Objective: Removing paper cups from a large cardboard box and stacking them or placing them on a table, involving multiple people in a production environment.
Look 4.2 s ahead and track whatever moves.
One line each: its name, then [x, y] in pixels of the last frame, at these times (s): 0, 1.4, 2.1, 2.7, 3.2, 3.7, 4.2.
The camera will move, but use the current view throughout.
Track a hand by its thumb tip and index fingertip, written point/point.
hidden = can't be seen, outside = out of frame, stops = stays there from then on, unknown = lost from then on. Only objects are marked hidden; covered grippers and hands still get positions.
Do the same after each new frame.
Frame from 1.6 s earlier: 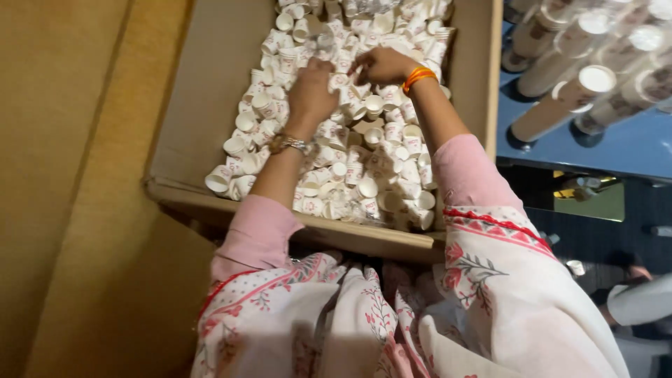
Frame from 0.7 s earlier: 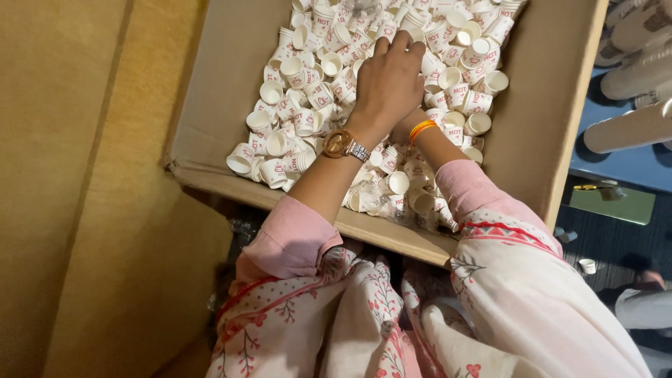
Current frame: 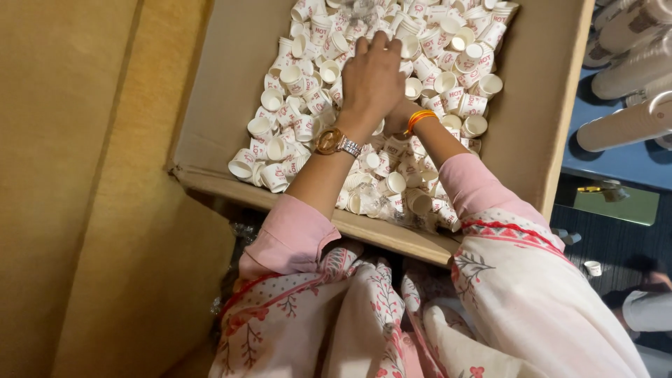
white printed paper cup: hidden [502, 109] [483, 80] hidden hidden hidden hidden
short stack of paper cups: hidden [577, 149] [549, 151] hidden hidden hidden hidden
clear plastic sleeve: hidden hidden hidden hidden hidden [309, 251] [379, 277]
left hand: [397, 75]/[393, 48] [522, 90]/[527, 65] [494, 100]/[490, 60] [478, 100]/[451, 100] [268, 242]/[261, 236] [306, 272]/[301, 253] [360, 275]/[356, 250]
right hand: [390, 134]/[377, 120] [563, 171]/[610, 139] [523, 173]/[575, 117] [503, 158]/[508, 138] [423, 245]/[423, 220] [409, 257]/[406, 226] [410, 288]/[404, 278]

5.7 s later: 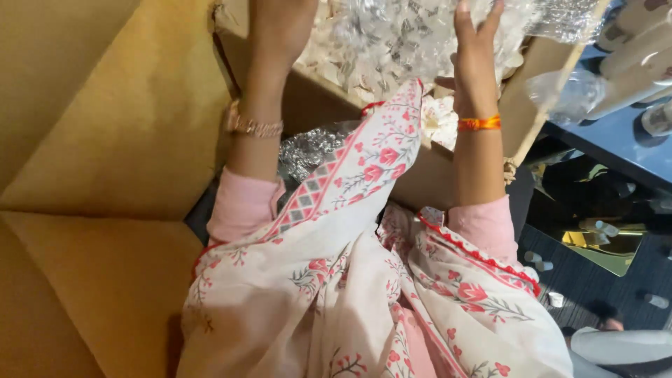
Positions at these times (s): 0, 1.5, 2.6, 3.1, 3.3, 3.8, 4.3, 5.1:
large bunch of clear plastic sleeves: [399, 42] [470, 42] stops
bunch of crumpled clear plastic sleeves: [310, 152] [303, 145] [350, 74] hidden hidden hidden hidden hidden
small bunch of clear plastic sleeves: hidden hidden hidden [264, 143] [274, 144] [251, 61] outside hidden
left hand: outside [292, 169]/[272, 134] [267, 46]/[256, 67] [278, 177]/[276, 177] [270, 156]/[257, 147] [254, 80]/[246, 80] outside outside
right hand: [467, 12]/[484, 2] [345, 149]/[334, 116] [433, 42]/[424, 23] [382, 69]/[398, 30] [374, 81]/[389, 52] [453, 129]/[455, 107] [537, 124]/[545, 102] [580, 130]/[589, 101]

